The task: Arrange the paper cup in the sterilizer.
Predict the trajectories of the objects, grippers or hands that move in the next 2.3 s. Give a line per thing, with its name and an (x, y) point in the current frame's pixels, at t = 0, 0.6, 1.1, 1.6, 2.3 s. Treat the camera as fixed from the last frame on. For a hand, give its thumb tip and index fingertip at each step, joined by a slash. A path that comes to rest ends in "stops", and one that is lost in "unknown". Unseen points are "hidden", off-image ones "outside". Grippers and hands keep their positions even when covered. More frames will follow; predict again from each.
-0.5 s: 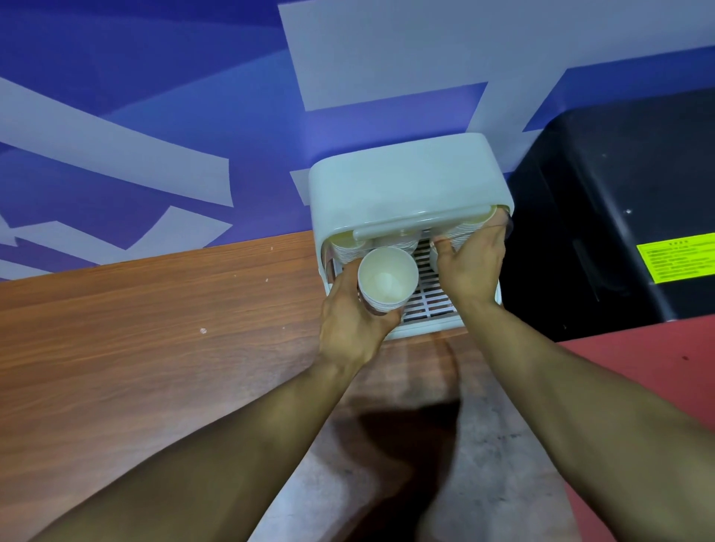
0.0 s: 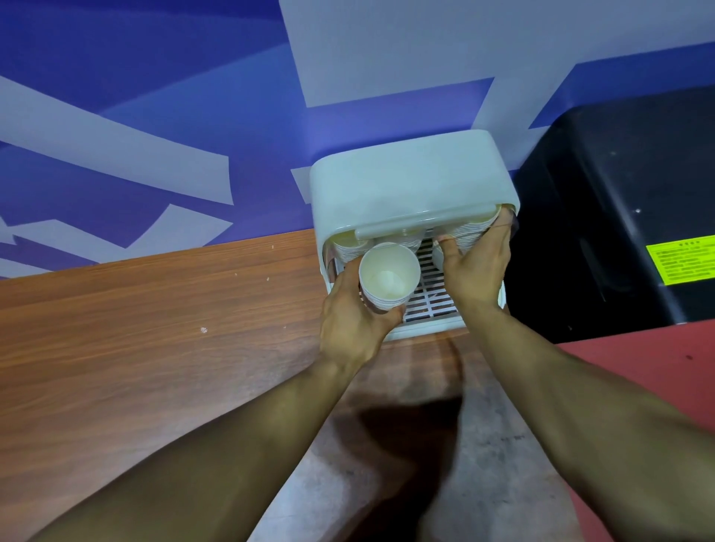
stack of white paper cups: (389, 275) (408, 277) (414, 270) (444, 268) (488, 266)
left hand: (406, 305)/(375, 254) (419, 306)/(391, 255) (427, 298)/(401, 252) (454, 299)/(429, 250) (497, 295)/(470, 247)
right hand: (442, 237)/(487, 205) (435, 248)/(501, 208) (449, 281)/(477, 243) (467, 293)/(465, 263) (509, 292)/(505, 261)

